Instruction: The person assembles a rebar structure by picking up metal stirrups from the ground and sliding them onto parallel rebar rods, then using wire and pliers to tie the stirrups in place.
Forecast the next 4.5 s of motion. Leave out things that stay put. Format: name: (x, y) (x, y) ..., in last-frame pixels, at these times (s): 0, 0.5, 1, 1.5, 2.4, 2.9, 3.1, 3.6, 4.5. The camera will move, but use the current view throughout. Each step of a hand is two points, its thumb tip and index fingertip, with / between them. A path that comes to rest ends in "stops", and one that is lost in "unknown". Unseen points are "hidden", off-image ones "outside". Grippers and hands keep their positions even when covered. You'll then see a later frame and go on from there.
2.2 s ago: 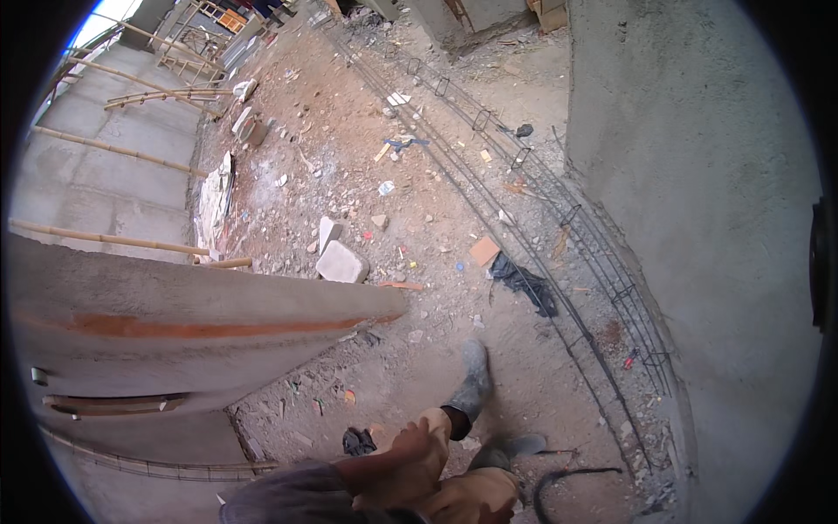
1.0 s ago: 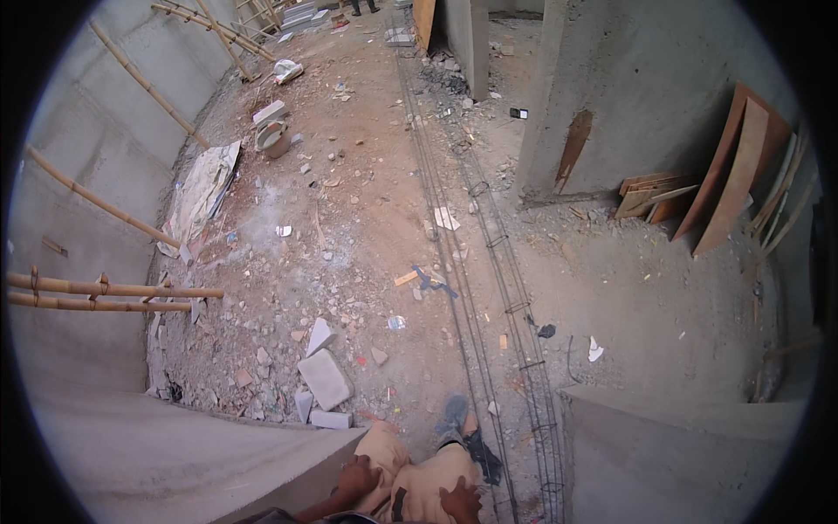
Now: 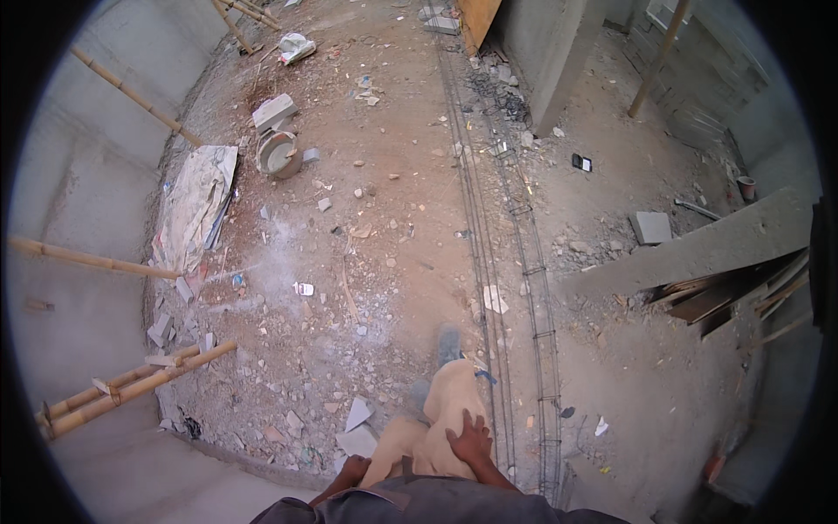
bundle of metal stirrups: hidden hidden hidden (472, 43) (473, 79) (476, 92) (479, 93) (460, 69) (439, 68)
left hand: (370, 459)/(364, 460) (376, 309)/(365, 309) (374, 174)/(368, 176) (358, 108)/(352, 109) (472, 90)/(478, 84) (479, 94)/(482, 91) (481, 92)/(484, 90) (458, 76)/(459, 76) (427, 88)/(426, 92)
right hand: (447, 432)/(468, 411) (454, 312)/(473, 304) (446, 195)/(464, 200) (414, 88)/(431, 91) (453, 62)/(462, 70) (473, 72)/(476, 78) (475, 85)/(478, 89) (461, 83)/(461, 88) (435, 84)/(432, 88)

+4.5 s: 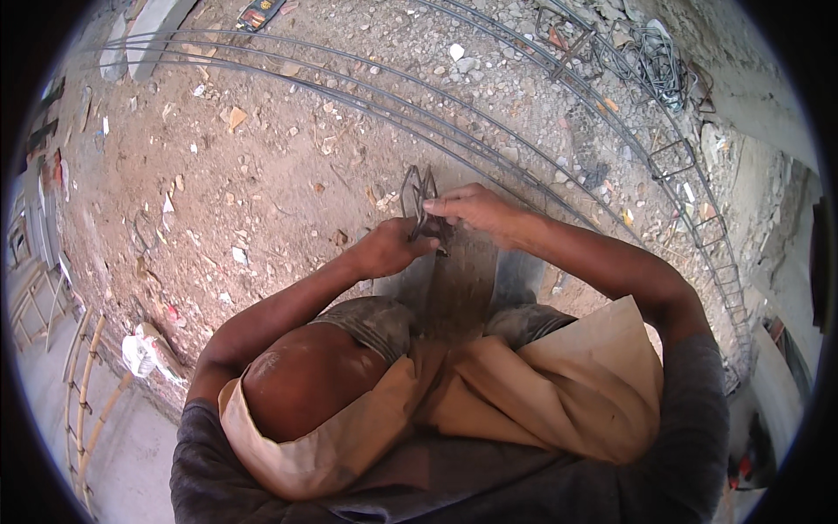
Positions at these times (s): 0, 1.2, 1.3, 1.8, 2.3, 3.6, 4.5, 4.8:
bundle of metal stirrups: (420, 206) (426, 204) (420, 207) (409, 239) (416, 214) (448, 201) (443, 180) (424, 131)
rectangular metal stirrup: hidden hidden hidden hidden hidden hidden (641, 7) (565, 48)
left hand: (435, 247)/(429, 237) (416, 214)/(421, 213) (410, 205)/(417, 208) (407, 211)/(421, 223) (413, 197)/(427, 202) (405, 196)/(410, 204) (398, 184)/(403, 187) (397, 127)/(411, 128)
right hand: (430, 208)/(430, 217) (435, 220)/(434, 195) (442, 217)/(441, 194) (463, 211)/(457, 195) (445, 241)/(437, 234) (595, 22)/(589, 12) (657, 13)/(658, 10) (600, 29)/(596, 27)

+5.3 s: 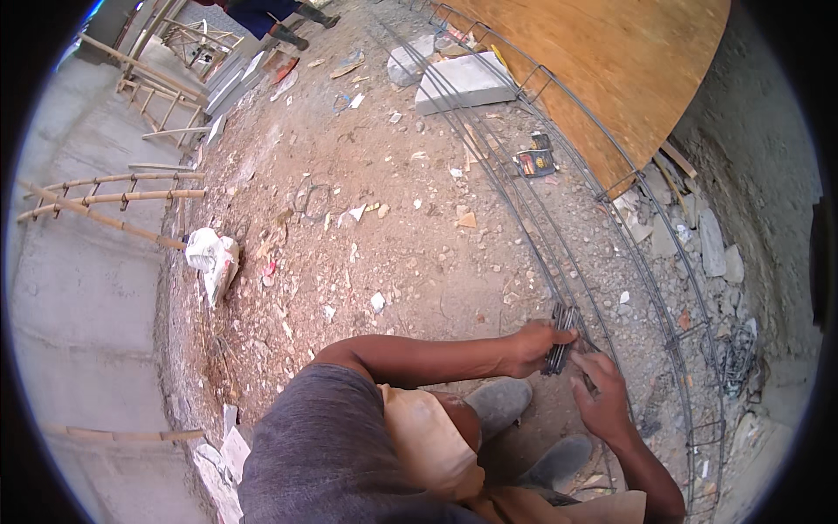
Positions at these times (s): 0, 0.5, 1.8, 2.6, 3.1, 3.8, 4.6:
bundle of metal stirrups: (559, 338) (573, 358) (571, 403) (582, 409) (581, 398) (559, 351) (556, 350)
rectangular metal stirrup: (585, 367) (601, 353) hidden hidden hidden hidden hidden
left hand: (572, 329)/(575, 338) (588, 355)/(590, 359) (586, 389)/(592, 400) (591, 413)/(608, 414) (601, 388)/(606, 399) (572, 330)/(584, 336) (568, 333)/(574, 339)
right hand: (578, 380)/(582, 355) (609, 360)/(621, 327) (577, 383)/(575, 364) (593, 375)/(583, 370) (592, 373)/(585, 359) (719, 340)/(727, 348) (739, 360)/(745, 354)

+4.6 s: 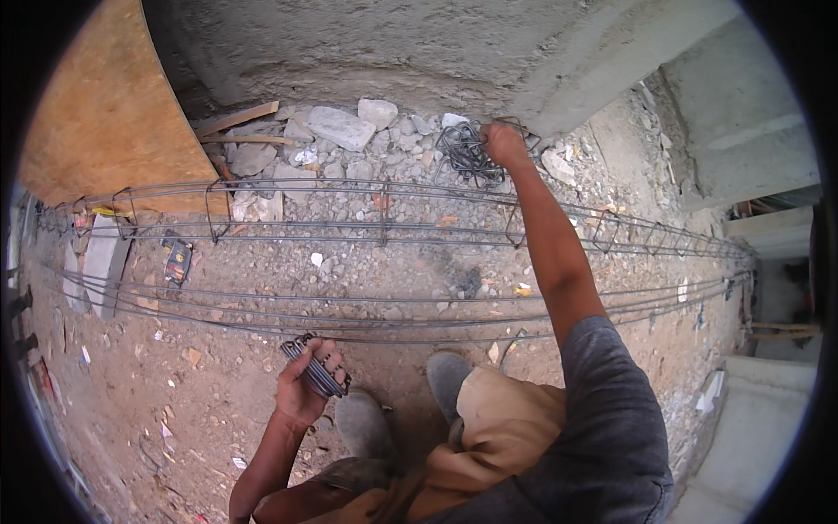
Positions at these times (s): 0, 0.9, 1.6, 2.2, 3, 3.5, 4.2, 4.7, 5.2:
bundle of metal stirrups: (316, 367) (315, 365) (318, 359) (316, 373) (326, 371) (330, 382) stops
few metal stirrups: hidden (467, 148) (383, 176) (344, 325) (353, 335) (355, 333) (355, 372) (361, 354) (357, 366)
left hand: (305, 349)/(317, 342) (307, 348)/(316, 340) (294, 333)/(315, 332) (331, 353)/(333, 352) (362, 377)/(352, 349) (332, 360)/(352, 359) (321, 355)/(343, 360) (336, 364)/(347, 364) (326, 360)/(346, 366)
right hand: (483, 148)/(483, 137) (460, 151)/(475, 142) (394, 185)/(398, 169) (358, 324)/(361, 319) (355, 345)/(358, 341) (359, 356)/(363, 345) (370, 391)/(370, 381) (370, 372)/(377, 369) (392, 397)/(390, 393)

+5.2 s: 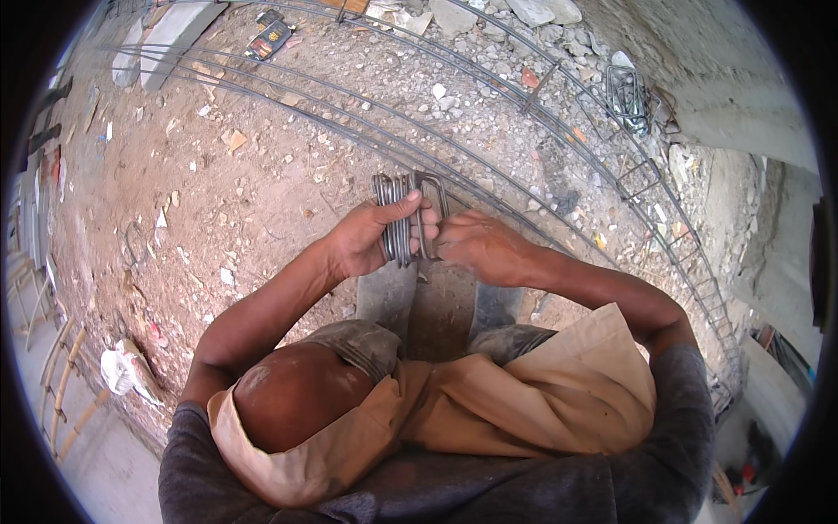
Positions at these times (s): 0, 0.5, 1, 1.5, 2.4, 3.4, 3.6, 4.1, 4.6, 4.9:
bundle of metal stirrups: (398, 219) (388, 208) (399, 213) (393, 212) (406, 183) (402, 198) (407, 213) stops
few metal stirrups: hidden hidden hidden (617, 89) (584, 56) hidden hidden hidden hidden hidden
left hand: (407, 190)/(422, 208) (397, 197)/(408, 192) (406, 207)/(411, 203) (402, 207)/(407, 204) (400, 156)/(419, 160) (407, 193)/(409, 180) (411, 205)/(413, 193) (413, 207)/(414, 199) stops
right hand: (451, 266)/(450, 260) (593, 69)/(595, 70) (601, 114)/(605, 107) (629, 93)/(629, 92) (592, 72)/(601, 74) (551, 93)/(551, 82) (639, 100)/(646, 95) (639, 110)/(657, 114) (681, 127)/(684, 124) (633, 100)/(637, 86)

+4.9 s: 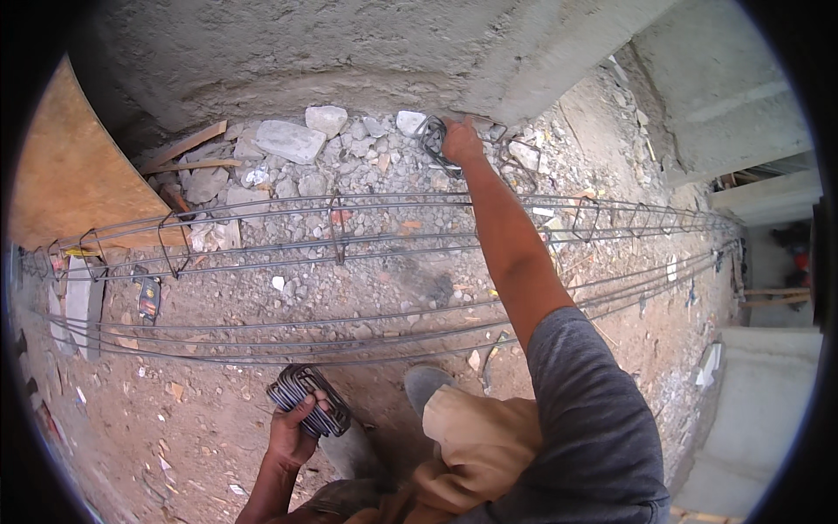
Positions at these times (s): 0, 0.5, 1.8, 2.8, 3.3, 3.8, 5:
bundle of metal stirrups: (308, 401) (304, 398) (308, 408) (317, 407) (327, 406) (322, 406) (306, 387)
few metal stirrups: (439, 140) (445, 160) (327, 387) (344, 396) hidden hidden hidden
rectangular metal stirrup: (524, 156) (524, 156) (524, 156) (524, 156) (524, 156) (524, 156) (325, 333)
left hand: (312, 396)/(310, 389) (308, 397)/(308, 389) (326, 406)/(325, 387) (337, 407)/(334, 391) (336, 407)/(337, 394) (328, 408)/(322, 395) (307, 377)/(314, 365)
right hand: (448, 137)/(445, 119) (452, 142)/(448, 139) (332, 387)/(319, 374) (354, 407)/(338, 392) (362, 420)/(339, 400) (412, 159)/(408, 155) (338, 352)/(323, 335)

